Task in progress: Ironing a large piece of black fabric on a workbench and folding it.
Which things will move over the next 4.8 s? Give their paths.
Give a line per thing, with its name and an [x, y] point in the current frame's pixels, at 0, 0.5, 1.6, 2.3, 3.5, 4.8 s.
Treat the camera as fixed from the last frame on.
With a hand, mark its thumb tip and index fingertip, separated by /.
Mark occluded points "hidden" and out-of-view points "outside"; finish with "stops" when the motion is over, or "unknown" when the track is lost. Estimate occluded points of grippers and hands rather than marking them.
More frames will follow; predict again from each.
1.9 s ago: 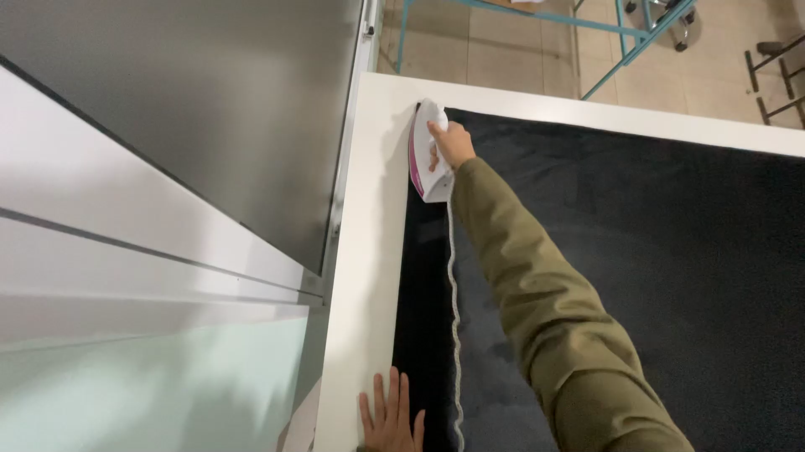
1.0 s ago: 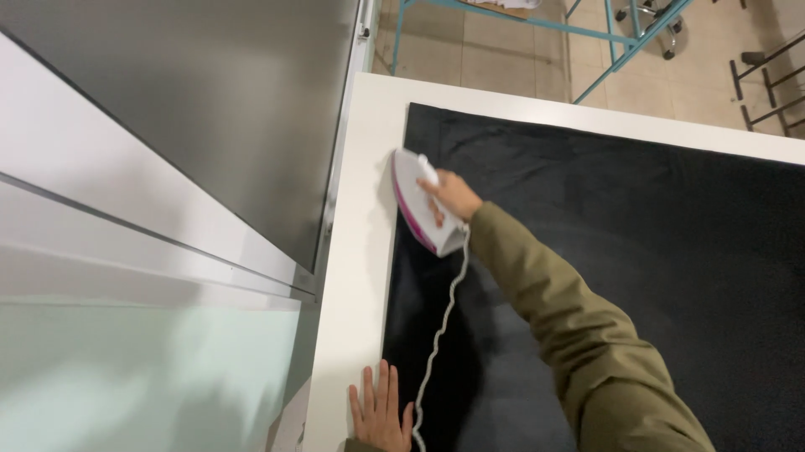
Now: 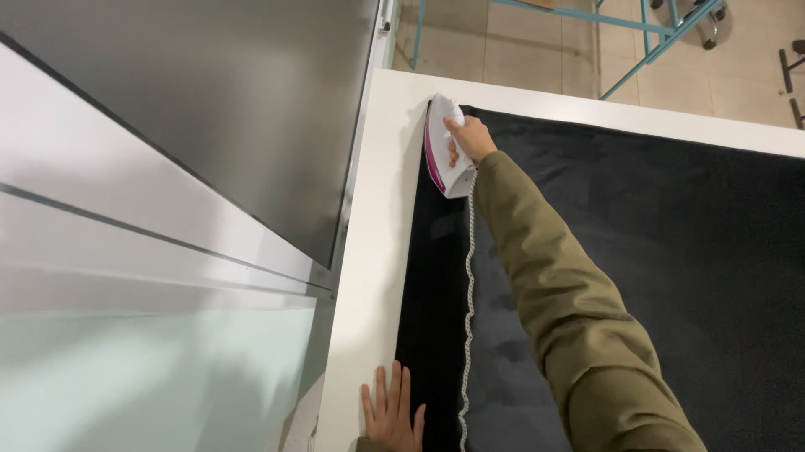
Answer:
white and pink iron: [447, 148] [453, 259] [462, 240] [432, 304] [414, 434] [254, 335]
left hand: [423, 406]/[403, 371] [424, 407]/[402, 370] [409, 425]/[417, 406] [397, 426]/[405, 412] outside/[370, 444] outside
right hand: [445, 119]/[448, 132] [442, 239]/[444, 234] [449, 220]/[450, 217] [428, 296]/[430, 274] [409, 420]/[406, 380] [254, 362]/[263, 344]

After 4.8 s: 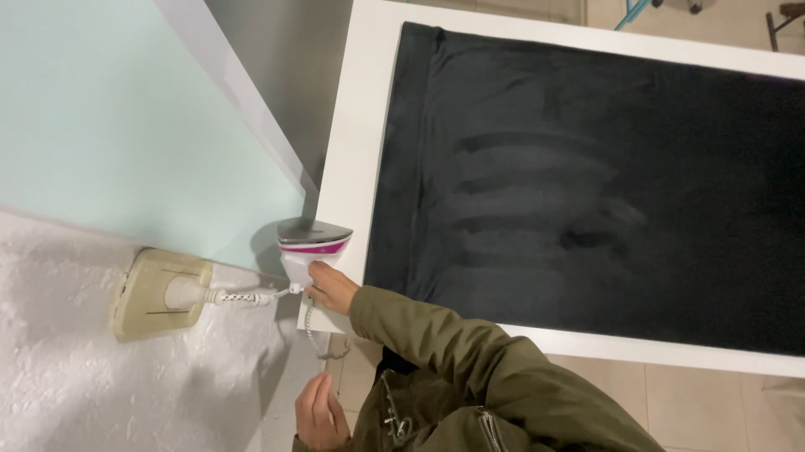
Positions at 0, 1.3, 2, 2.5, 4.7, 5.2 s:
white and pink iron: [312, 250] [286, 255] hidden hidden hidden hidden
large black fabric: [597, 195] [646, 205] [603, 242] [622, 234] outside outside
left hand: [328, 393]/[326, 377] [412, 279]/[410, 249] [496, 157]/[501, 120] [519, 115]/[523, 107] outside outside
right hand: [305, 290]/[311, 275] [576, 219]/[584, 211] [593, 340]/[589, 339] [575, 360]/[570, 349] unknown

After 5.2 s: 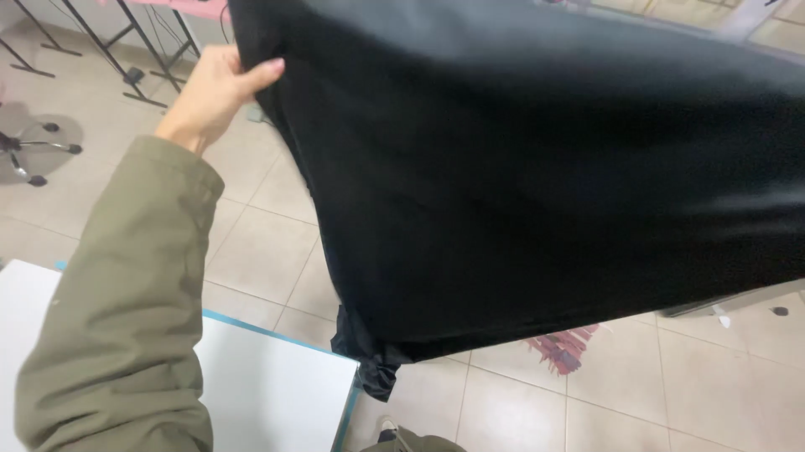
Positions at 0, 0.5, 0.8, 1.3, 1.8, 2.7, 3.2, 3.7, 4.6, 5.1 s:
large black fabric: [503, 176] [481, 214] [475, 227] [408, 162] [249, 269] [272, 310] [263, 333] [235, 347] [214, 400] [221, 355]
left hand: [278, 71]/[285, 71] [243, 74]/[257, 80] [247, 133]/[254, 131] [162, 43]/[161, 45] outside outside outside outside outside outside

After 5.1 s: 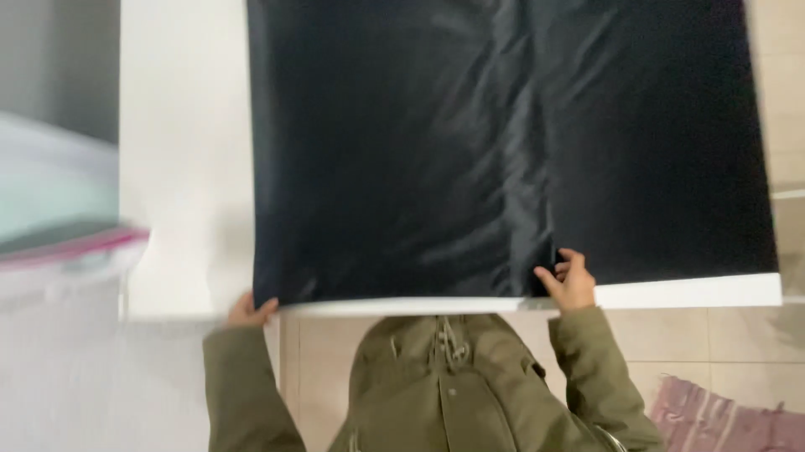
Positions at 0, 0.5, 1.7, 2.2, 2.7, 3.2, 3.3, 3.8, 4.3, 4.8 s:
large black fabric: [503, 144] [484, 148] [426, 175] [478, 149] stops
left hand: [276, 304]/[264, 293] [249, 305]/[244, 289] [499, 367]/[497, 325] [634, 277]/[633, 237] outside [769, 147]/[757, 122] [735, 115]/[718, 93] [586, 68]/[553, 71] outside [385, 79]/[379, 108]
right hand: [535, 277]/[561, 255] [551, 272]/[551, 263] [551, 320]/[550, 312] [741, 415]/[734, 406] outside outside outside outside outside outside

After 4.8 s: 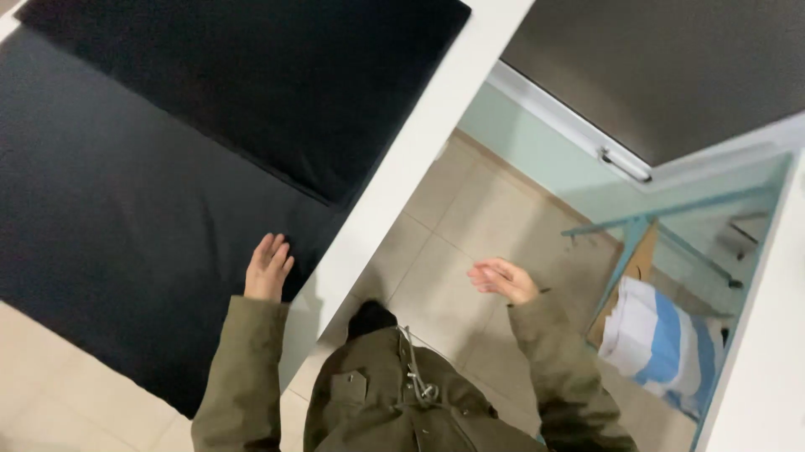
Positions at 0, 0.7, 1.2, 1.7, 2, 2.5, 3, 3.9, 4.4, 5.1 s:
large black fabric: [201, 157] [254, 92] [202, 175] [197, 173] [180, 182] [211, 167] [210, 156] [237, 174] [243, 209] [243, 209]
left hand: [281, 255]/[272, 236] [318, 197]/[314, 212] [294, 287]/[282, 293] [281, 307]/[258, 304] [312, 222]/[275, 199] [292, 177]/[258, 165] [289, 169]/[255, 156] [326, 228]/[313, 237] [367, 91]/[335, 69] [297, 46]/[262, 30]
right hand: [488, 272]/[478, 265] [385, 125]/[367, 141] [452, 66]/[436, 73] [463, 101]/[454, 112] [431, 28]/[428, 30] outside outside [481, 61]/[479, 64] [407, 21]/outside [355, 19]/outside

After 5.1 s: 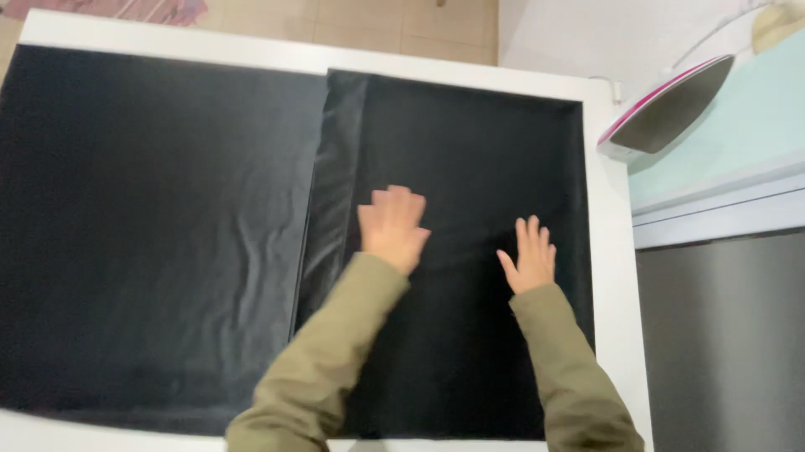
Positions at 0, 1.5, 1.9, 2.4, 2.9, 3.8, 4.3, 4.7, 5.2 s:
white and pink iron: [664, 110] [644, 104] [627, 99] [625, 96] [636, 101] [628, 67] [380, 188] [349, 218] [324, 232]
left hand: [426, 237]/[416, 202] [365, 196]/[343, 176] [370, 194]/[349, 171] [363, 202]/[341, 178] [363, 199]/[345, 172] [356, 221]/[333, 196] [349, 265]/[324, 238] [335, 268]/[322, 248] [332, 272]/[321, 256]
right hand: [501, 257]/[526, 224] [618, 171]/[635, 153] [599, 173]/[619, 151] [696, 94]/[667, 81] [650, 92]/[633, 87] [681, 36]/[711, 1] [393, 174]/[393, 158] [348, 209]/[363, 192] [327, 224]/[340, 205]

